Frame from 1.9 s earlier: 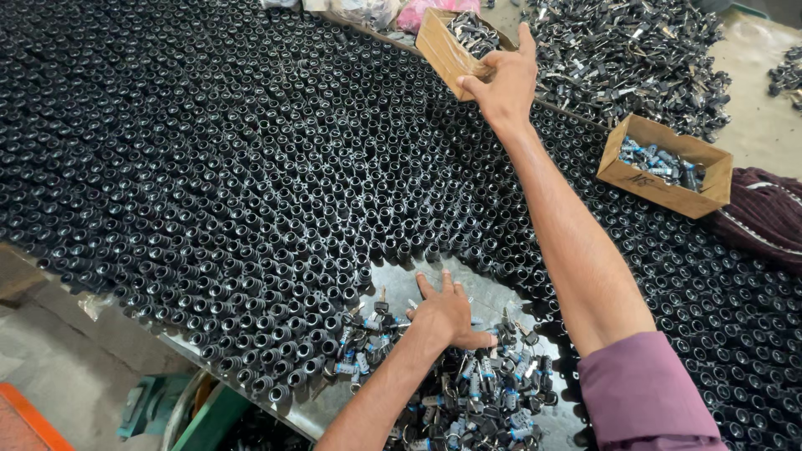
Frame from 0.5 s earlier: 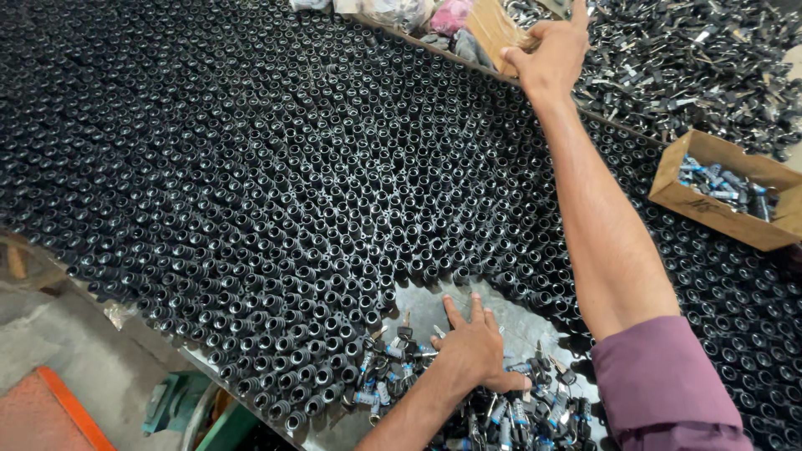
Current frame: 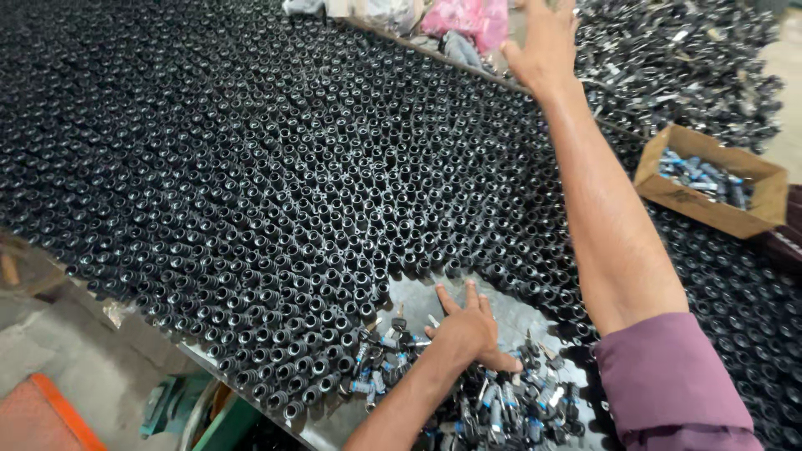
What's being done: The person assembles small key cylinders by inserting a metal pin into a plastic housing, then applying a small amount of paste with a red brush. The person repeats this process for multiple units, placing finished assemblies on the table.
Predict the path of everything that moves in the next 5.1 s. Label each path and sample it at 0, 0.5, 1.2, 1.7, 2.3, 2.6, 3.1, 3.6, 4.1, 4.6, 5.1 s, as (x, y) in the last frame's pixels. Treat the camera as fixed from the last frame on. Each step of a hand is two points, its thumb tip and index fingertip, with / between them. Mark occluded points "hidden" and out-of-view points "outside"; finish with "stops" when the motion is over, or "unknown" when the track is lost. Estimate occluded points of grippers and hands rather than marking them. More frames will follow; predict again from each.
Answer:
left hand: (517, 369)/(476, 296) (515, 362)/(482, 288) (488, 357)/(487, 281) (499, 361)/(488, 281) (496, 363)/(484, 280) stops

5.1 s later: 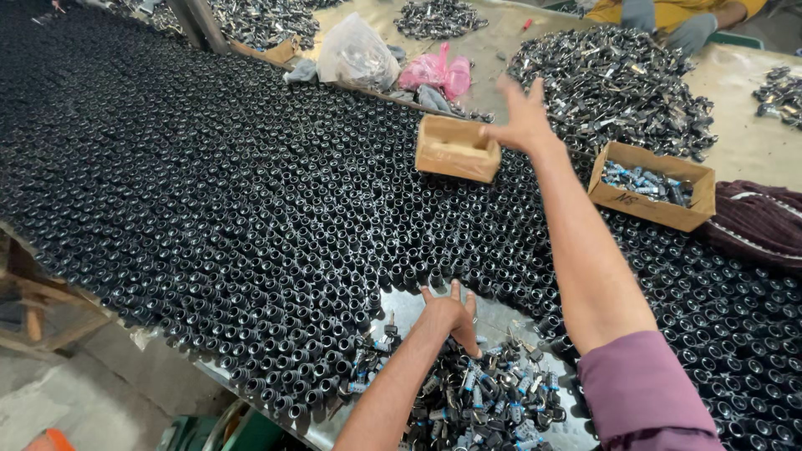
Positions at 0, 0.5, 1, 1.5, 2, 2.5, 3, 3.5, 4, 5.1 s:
small open cardboard box: (457, 149) (475, 190) (643, 77) outside outside outside stops
key cylinder with blue band: hidden hidden hidden hidden hidden hidden (568, 392) outside outside outside
left hand: (480, 361)/(466, 292) (480, 360)/(468, 291) (481, 359)/(474, 285) (474, 355)/(472, 287) (478, 346)/(471, 289) (542, 365)/(535, 356) (561, 396)/(572, 410) outside outside outside
right hand: (479, 135)/(502, 68) (474, 218)/(474, 167) (677, 157)/(709, 126) outside outside outside outside outside outside outside

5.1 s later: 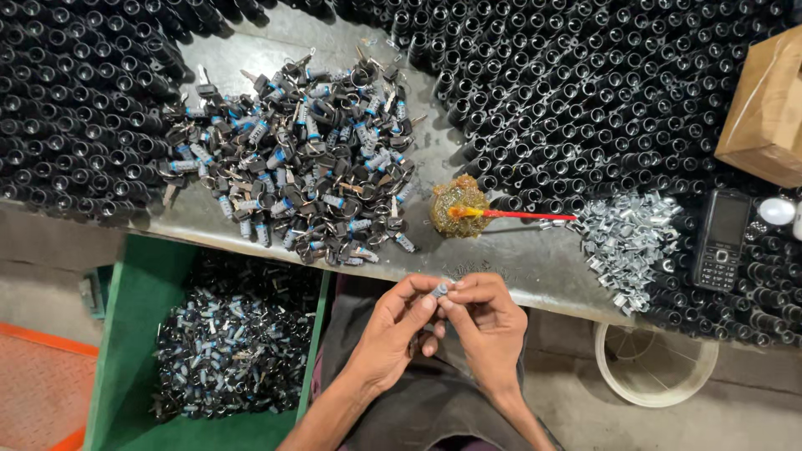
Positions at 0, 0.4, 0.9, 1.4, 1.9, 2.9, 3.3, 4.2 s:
red-handled brush: (516, 214) (516, 214) (559, 234) (574, 247) (525, 199) (525, 199) (525, 199) (543, 208)
key cylinder with blue band: (440, 292) (427, 300) (426, 272) (433, 254) hidden hidden hidden hidden
left hand: (431, 299)/(443, 291) (413, 311)/(426, 297) (412, 281)/(420, 274) (413, 263)/(427, 259) (342, 300)/(342, 292) (416, 296)/(427, 282) (416, 300)/(432, 289) (400, 290)/(404, 276)
right hand: (448, 304)/(455, 296) (549, 256)/(517, 237) (546, 238)/(551, 229) (549, 243)/(547, 233) (433, 294)/(437, 266) (437, 303)/(446, 299) (436, 309)/(441, 300) (551, 211)/(546, 196)

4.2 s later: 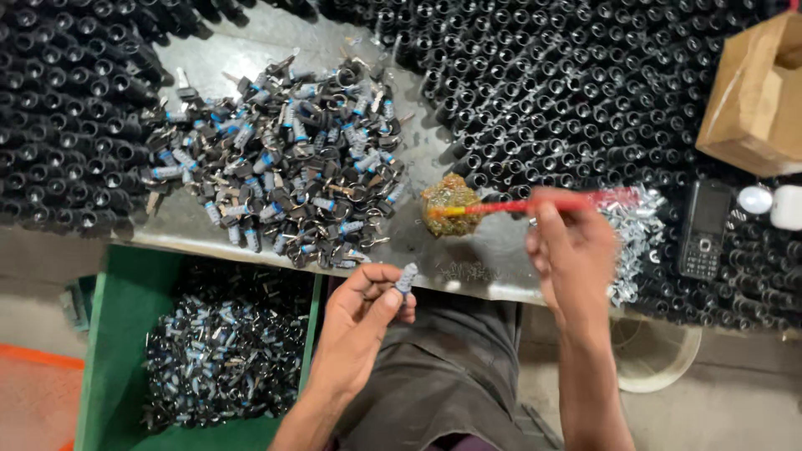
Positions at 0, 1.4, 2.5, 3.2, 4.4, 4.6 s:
red-handled brush: (533, 204) (504, 216) (504, 216) (504, 216) (550, 252) (538, 240)
key cylinder with blue band: hidden hidden (421, 260) (426, 290) (425, 255) (417, 258)
left hand: (394, 291)/(398, 277) (354, 232)/(348, 227) (424, 268)/(414, 262) (421, 301)/(429, 289) (406, 258)/(417, 255) (395, 264)/(412, 255)
right hand: (541, 208)/(535, 193) (424, 297)/(423, 275) (445, 285)/(449, 277) (437, 303)/(444, 296) (566, 250)/(564, 238) (538, 247)/(532, 241)

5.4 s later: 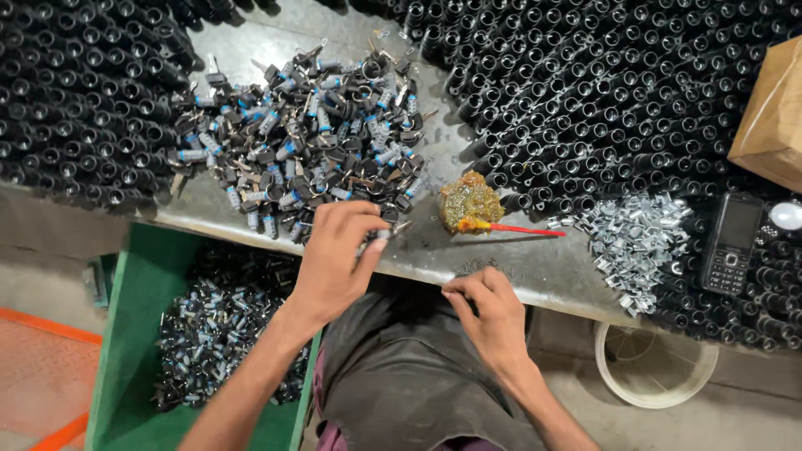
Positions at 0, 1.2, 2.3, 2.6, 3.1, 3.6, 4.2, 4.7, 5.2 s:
red-handled brush: (514, 229) (514, 229) (588, 262) (567, 237) (516, 226) stops
key cylinder with blue band: (381, 236) (436, 302) (442, 246) (427, 268) hidden hidden hidden hidden hidden
key cylinder with blue band: hidden (358, 251) (358, 251) (358, 251) (358, 251) (310, 248) (371, 250) (409, 290) (411, 295)
left hand: (376, 243)/(378, 233) (427, 306)/(442, 301) (423, 254)/(436, 249) (409, 282)/(421, 265) (336, 284)/(332, 270) (320, 255)/(315, 248) (368, 259)/(374, 243) (401, 301)/(409, 288) (405, 305)/(416, 291)
right hand: (448, 294)/(450, 285) (447, 318)/(452, 308) (583, 253)/(581, 244) (546, 246)/(534, 242) (419, 253)/(415, 228) (410, 253)/(411, 226) (399, 284)/(406, 260) (428, 301)/(425, 291) (442, 300)/(445, 300)

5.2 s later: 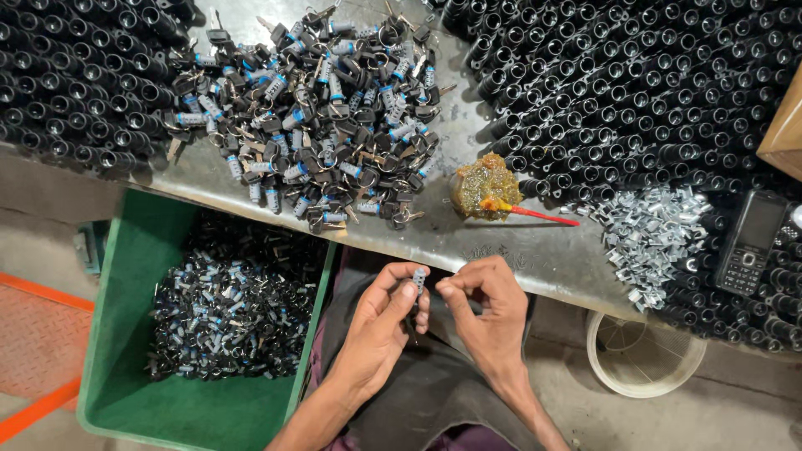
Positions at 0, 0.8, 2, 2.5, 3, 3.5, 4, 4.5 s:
red-handled brush: (533, 213) (533, 213) (611, 243) (547, 215) (517, 219) stops
key cylinder with blue band: (419, 279) (438, 298) (443, 242) (432, 252) hidden hidden hidden hidden
key cylinder with blue band: (368, 208) (368, 208) (368, 208) (368, 208) (368, 208) (367, 210) (434, 288) (444, 298)
left hand: (412, 289)/(424, 276) (428, 306)/(439, 294) (427, 252)/(436, 245) (407, 258)/(426, 249) (350, 244)/(345, 227) (375, 219)/(366, 210) (429, 297)/(440, 282) (432, 306)/(448, 296)
right hand: (450, 286)/(454, 286) (445, 313)/(455, 304) (585, 239)/(594, 228) (553, 235)/(546, 232) (454, 285)/(457, 259) (469, 285)/(468, 276) (449, 301)/(458, 295) (448, 310)/(459, 296)

